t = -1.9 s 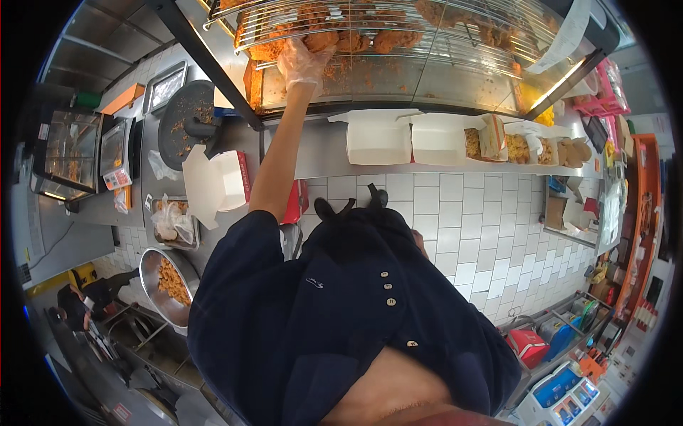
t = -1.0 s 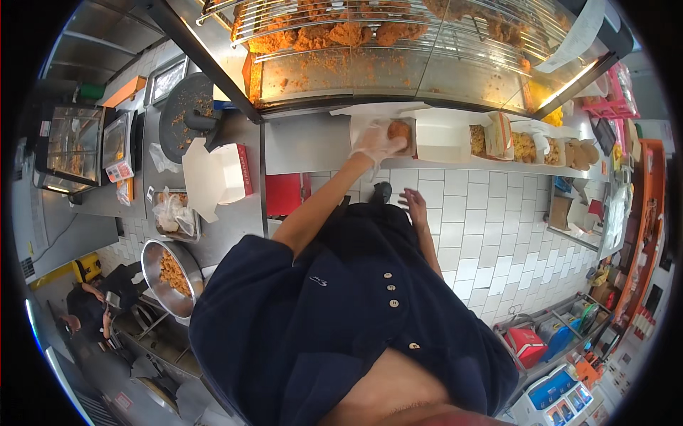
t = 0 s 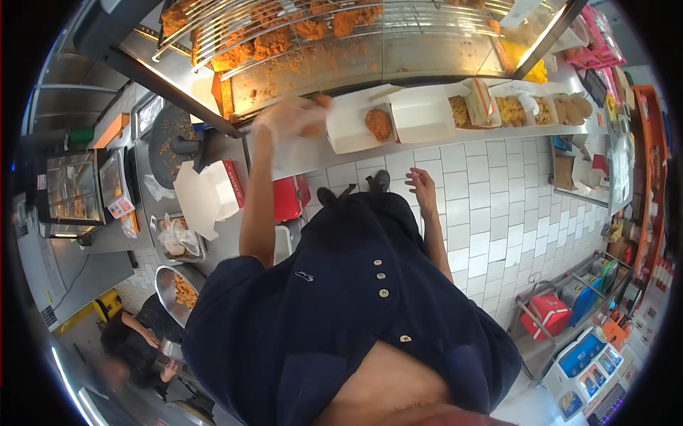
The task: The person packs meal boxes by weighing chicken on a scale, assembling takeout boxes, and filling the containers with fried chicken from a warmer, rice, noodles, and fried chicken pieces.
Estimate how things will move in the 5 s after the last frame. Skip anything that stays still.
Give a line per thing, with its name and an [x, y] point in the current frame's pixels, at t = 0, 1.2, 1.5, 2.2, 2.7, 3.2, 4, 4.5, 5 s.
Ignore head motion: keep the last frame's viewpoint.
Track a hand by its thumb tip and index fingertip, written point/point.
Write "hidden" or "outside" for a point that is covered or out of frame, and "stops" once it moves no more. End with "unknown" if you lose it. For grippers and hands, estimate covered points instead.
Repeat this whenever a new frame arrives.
small fried chicken piece: [316, 115] [435, 119] stops
red cooler lid: [285, 199] [276, 187] [280, 188] hidden hidden [298, 147] [289, 177] [283, 197] [279, 201]
wrapped white rice ball: hidden hidden hidden hidden hidden hidden hidden [344, 162] [347, 127]
wrapped white rice ball: hidden hidden hidden hidden hidden hidden hidden [370, 178] [398, 126]
left hand: [326, 108]/[323, 117] [305, 228]/[295, 228] [295, 220]/[286, 223] [290, 237]/[275, 241] [284, 240]/[272, 243] [282, 250]/[272, 253] [288, 245]/[282, 248] [305, 215]/[289, 208] [311, 215]/[306, 215]
right hand: [415, 173]/[412, 170] [302, 198]/[300, 195] [303, 190]/[304, 188] [267, 217]/[259, 212] [287, 181]/[287, 173] unknown

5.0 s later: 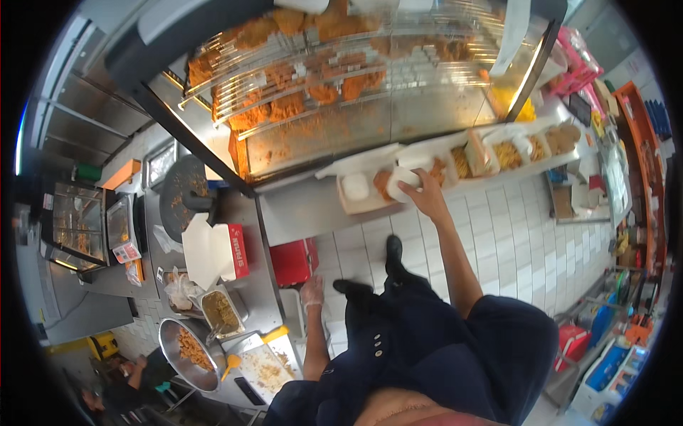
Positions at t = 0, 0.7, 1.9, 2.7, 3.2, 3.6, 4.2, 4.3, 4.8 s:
large fried chicken piece: [382, 184] [382, 184] [361, 225] hidden hidden [447, 176] hidden hidden hidden
red and white takeout box: [365, 186] [365, 186] [341, 227] [421, 169] [422, 176] [432, 176] stops
wrapped white rice ball: [355, 186] [355, 186] [333, 231] hidden hidden [421, 169] hidden hidden hidden
paper order receipt: hidden outside [391, 272] [403, 160] [398, 167] [417, 161] [398, 150] hidden hidden
left hand: [321, 277]/[316, 277] [328, 254]/[326, 252] [316, 234]/[314, 226] [383, 159]/[380, 161] [387, 159]/[381, 165] [386, 188]/[376, 188] [458, 254]/[448, 255] [464, 267]/[457, 270] [479, 276]/[472, 279]
right hand: [395, 187]/[401, 175] [351, 78]/[359, 53] [422, 266]/[408, 263] [433, 167]/[425, 157] [425, 175]/[419, 162] [448, 163]/[443, 153] [526, 285]/[525, 286] [530, 285]/[531, 285] [562, 218]/[554, 223]

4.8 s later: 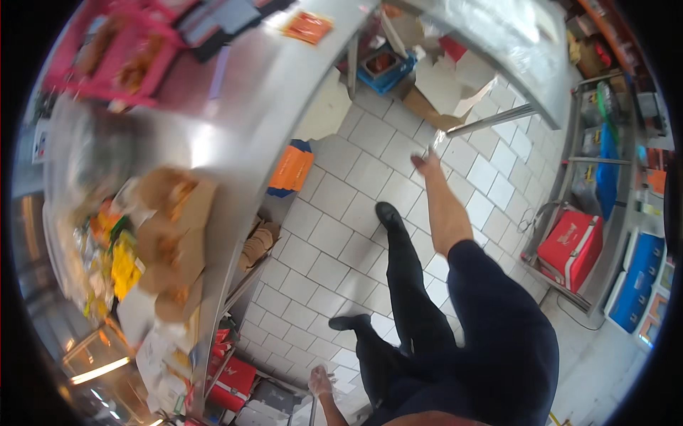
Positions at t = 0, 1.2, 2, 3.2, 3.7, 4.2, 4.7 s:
orange and white takeout box: hidden [426, 83] [428, 91] [333, 421] outside outside outside
left hand: [323, 366]/[323, 366] [330, 355]/[328, 357] [347, 354]/[347, 354] [341, 385]/[317, 392] outside/[313, 421] outside outside
right hand: [429, 143]/[426, 152] [411, 104]/[418, 102] [425, 110]/[420, 103] [345, 341]/[344, 337] outside outside outside

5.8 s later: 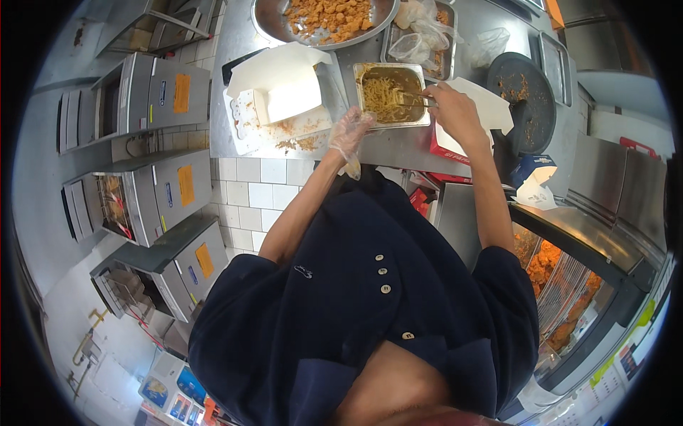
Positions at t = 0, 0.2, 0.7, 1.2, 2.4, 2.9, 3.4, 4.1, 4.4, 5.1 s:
rectangular steel pan: [392, 95] [374, 97] [250, 113] [232, 107] [242, 95] [242, 95] [238, 101] [237, 99] [237, 98] [211, 107]
metal tongs: [414, 99] [401, 100] [272, 106] [251, 103] [257, 89] [260, 92] [285, 115] [266, 100] [280, 96] [292, 95]
portion of fried noodles: [383, 97] [365, 97] [249, 111] [238, 108] [278, 86] [281, 86] [281, 97] [281, 92] [279, 94] [276, 96]
left hand: [371, 119]/[368, 119] [350, 128]/[339, 121] [236, 132]/[239, 140] [217, 118]/[220, 131] [242, 108]/[242, 109] [239, 109]/[239, 111] [233, 114]/[233, 124] [238, 110]/[240, 121] [237, 107]/[237, 119] [200, 121]/[207, 133]
right hand: [436, 108]/[429, 94] [422, 108]/[416, 94] [303, 110]/[292, 100] [283, 111]/[268, 98] [277, 107]/[270, 97] [281, 108]/[275, 96] [296, 120]/[292, 107] [278, 116]/[276, 104] [299, 114]/[298, 103] [307, 102]/[302, 88]

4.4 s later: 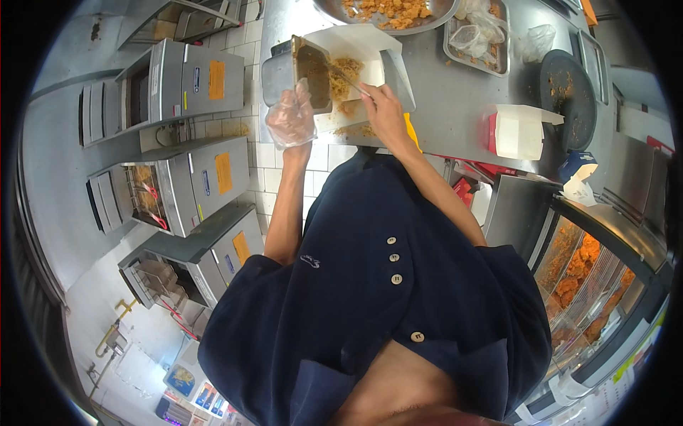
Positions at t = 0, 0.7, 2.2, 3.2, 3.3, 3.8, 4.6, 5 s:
orange and white takeout box: [357, 67] [357, 67] [357, 67] [382, 91] [379, 92] [326, 58] outside outside
rectangular steel pan: [303, 76] [276, 84] [458, 105] [465, 102] stops
metal tongs: [346, 78] [361, 77] [475, 112] hidden hidden hidden hidden hidden
portion of fried noodles: [344, 76] [340, 77] [341, 78] [366, 88] [364, 91] [317, 53] outside outside
left hand: [303, 86]/[301, 98] [262, 99]/[269, 112] [434, 101]/[432, 112] [220, 117]/[227, 119] [218, 98]/[224, 100] [227, 41]/[229, 45] outside outside
right hand: [366, 97]/[363, 86] [375, 85]/[370, 70] [489, 124]/[494, 115] [423, 99]/[432, 101] [422, 111]/[428, 111] [364, 112]/[381, 107] outside [556, 3]/[549, 7]

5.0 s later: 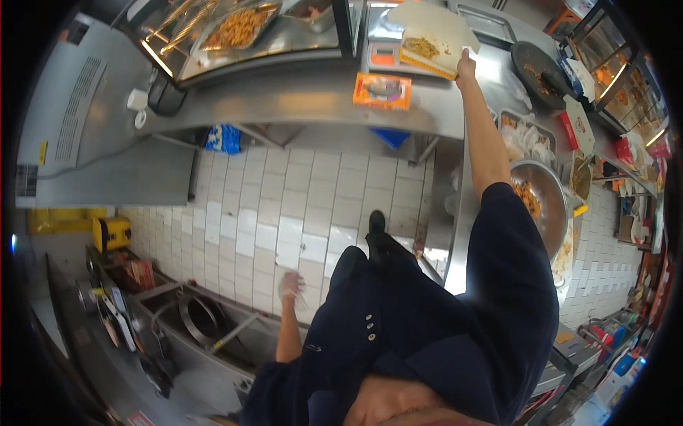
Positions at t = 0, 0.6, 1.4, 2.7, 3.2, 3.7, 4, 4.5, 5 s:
orange and white takeout box: [432, 45] [417, 17] stops
portion of fried noodles: [422, 47] [408, 19] stops
handful of fried chicken bites: hidden hidden hidden [511, 207] [510, 200] [501, 215] [505, 208] [499, 214] [438, 39]
left hand: [297, 270]/[296, 272] [304, 179]/[304, 183] [308, 153]/[308, 157] [504, 203]/[511, 208] [505, 205]/[511, 205] [501, 222]/[501, 214] [504, 219]/[504, 212] [492, 217]/[493, 218] [450, 46]/[446, 43]
right hand: [466, 49]/[457, 54] [460, 77]/[467, 75] [448, 77]/[456, 82] [425, 177]/[423, 177] [442, 180]/[438, 181] [440, 185]/[435, 187] [440, 187]/[436, 188] stops

